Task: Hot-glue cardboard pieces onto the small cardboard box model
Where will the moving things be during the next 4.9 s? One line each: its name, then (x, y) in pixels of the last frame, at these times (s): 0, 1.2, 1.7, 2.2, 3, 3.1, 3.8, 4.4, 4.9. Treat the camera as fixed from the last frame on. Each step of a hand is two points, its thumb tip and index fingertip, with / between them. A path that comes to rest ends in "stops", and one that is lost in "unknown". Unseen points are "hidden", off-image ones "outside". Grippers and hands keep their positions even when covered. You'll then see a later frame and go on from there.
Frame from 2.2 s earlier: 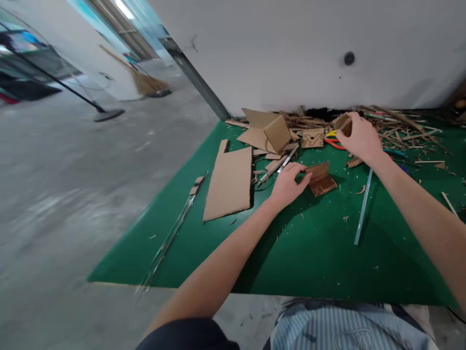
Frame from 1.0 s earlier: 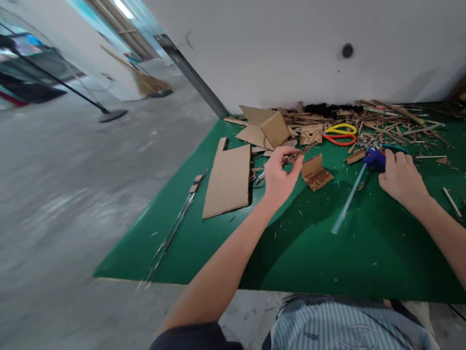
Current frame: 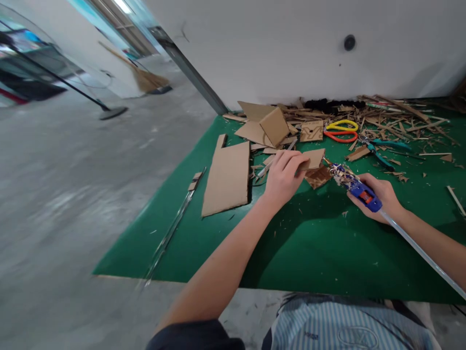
right hand: (348, 200)/(350, 185) (346, 207)/(351, 196) (345, 202)/(355, 196) (346, 195)/(359, 194) (347, 195)/(355, 192) (347, 193)/(357, 192) (349, 188)/(366, 191) (351, 199)/(351, 187) (349, 197)/(359, 191)

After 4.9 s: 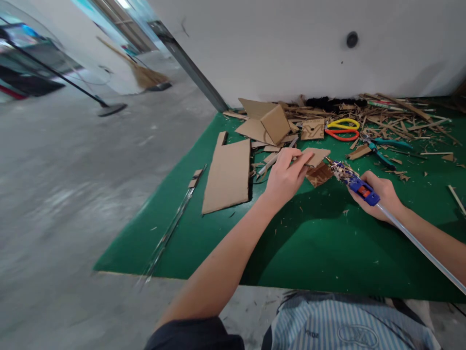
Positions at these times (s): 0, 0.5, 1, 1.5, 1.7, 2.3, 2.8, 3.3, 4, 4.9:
blue hot glue gun: (360, 188) (361, 180) (359, 191) (358, 197) (358, 197) (373, 156) (383, 152) stops
small flat cardboard piece: (318, 156) (317, 155) (317, 155) (317, 155) (317, 155) (305, 145) (302, 145) (324, 161) (340, 153) (329, 158)
left hand: (304, 165)/(312, 153) (302, 164)/(314, 151) (303, 164)/(314, 152) (302, 164)/(314, 153) (303, 163)/(314, 152) (299, 153)/(300, 145) (302, 150)/(301, 146) (327, 166)/(325, 165) (308, 163)/(306, 150) (304, 163)/(309, 159)
right hand: (350, 196)/(360, 189) (352, 188)/(367, 188) (349, 199)/(352, 188) (350, 205)/(354, 195) (351, 203)/(355, 196) (371, 171)/(376, 145) (385, 162)/(394, 142) (339, 186)/(337, 163) (346, 147)/(347, 147) (329, 153)/(328, 155)

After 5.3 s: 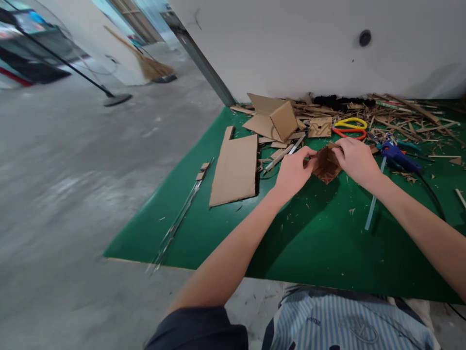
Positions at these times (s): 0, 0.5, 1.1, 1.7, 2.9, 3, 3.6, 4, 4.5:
small flat cardboard piece: (334, 156) (334, 155) (334, 157) (334, 156) (335, 146) (336, 142) (332, 143) (344, 146) (341, 143)
small cardboard box model: (325, 166) (326, 166) (325, 166) (326, 165) (323, 154) (324, 152) (322, 151) (331, 158) (328, 155)
left hand: (314, 160)/(318, 156) (313, 159)/(317, 157) (314, 160)/(318, 157) (316, 161)/(317, 157) (321, 153)/(309, 140) (318, 149)/(308, 141) (306, 139)/(312, 145) (317, 147)/(319, 152) (311, 142)/(319, 150)
right hand: (336, 149)/(333, 150) (335, 148)/(332, 149) (335, 148)/(332, 151) (334, 148)/(330, 149) (336, 143)/(332, 142) (335, 141)/(331, 135) (391, 161)/(392, 144) (347, 151)/(352, 156) (362, 150)/(364, 141)

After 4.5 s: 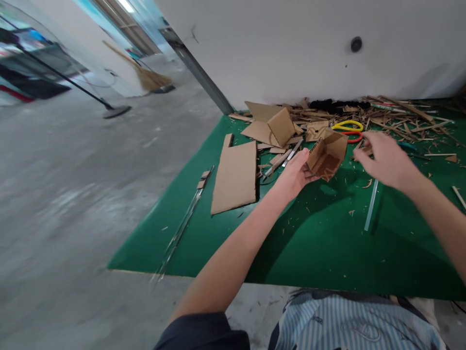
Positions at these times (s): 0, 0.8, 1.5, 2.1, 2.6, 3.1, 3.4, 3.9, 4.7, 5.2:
blue hot glue gun: (393, 151) (397, 146) (354, 172) (354, 175) (351, 176) (350, 176) (350, 177) (352, 176) (367, 162) (386, 171)
small flat cardboard piece: (337, 147) (331, 144) (341, 145) (343, 147) (343, 145) (346, 143) (348, 149) hidden hidden (345, 149)
left hand: (308, 147)/(317, 153) (296, 142)/(314, 151) (303, 145)/(324, 156) (305, 145)/(325, 155) (304, 144)/(323, 155) (306, 145)/(321, 152) (307, 146)/(322, 152) (308, 146)/(322, 154) (299, 143)/(317, 149) (291, 141)/(311, 144)
right hand: (358, 152)/(360, 143) (401, 157)/(405, 140) (355, 177)/(353, 168) (359, 178)/(355, 171) (356, 182)/(356, 175) (356, 183)/(358, 179) (356, 183)/(358, 180) (357, 180)/(360, 180) (375, 164)/(377, 149) (359, 142)/(350, 163)

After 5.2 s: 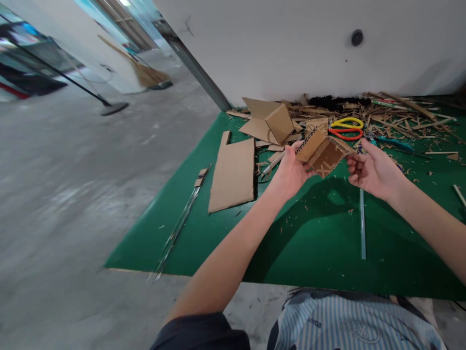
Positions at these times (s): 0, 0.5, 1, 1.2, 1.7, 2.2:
small flat cardboard piece: (345, 147) (349, 144) (341, 153) (339, 156) stops
small cardboard box model: (320, 154) (322, 161) (322, 165) (322, 166) (322, 168) (324, 169)
left hand: (289, 138)/(310, 142) (302, 144)/(315, 148) (305, 143)/(322, 153) (306, 144)/(322, 153) (307, 146)/(321, 159) (313, 150)/(323, 162)
right hand: (359, 140)/(350, 161) (351, 152)/(357, 156) (344, 162)/(351, 167) (342, 166)/(349, 170) (340, 168)/(347, 172) (342, 167)/(351, 173)

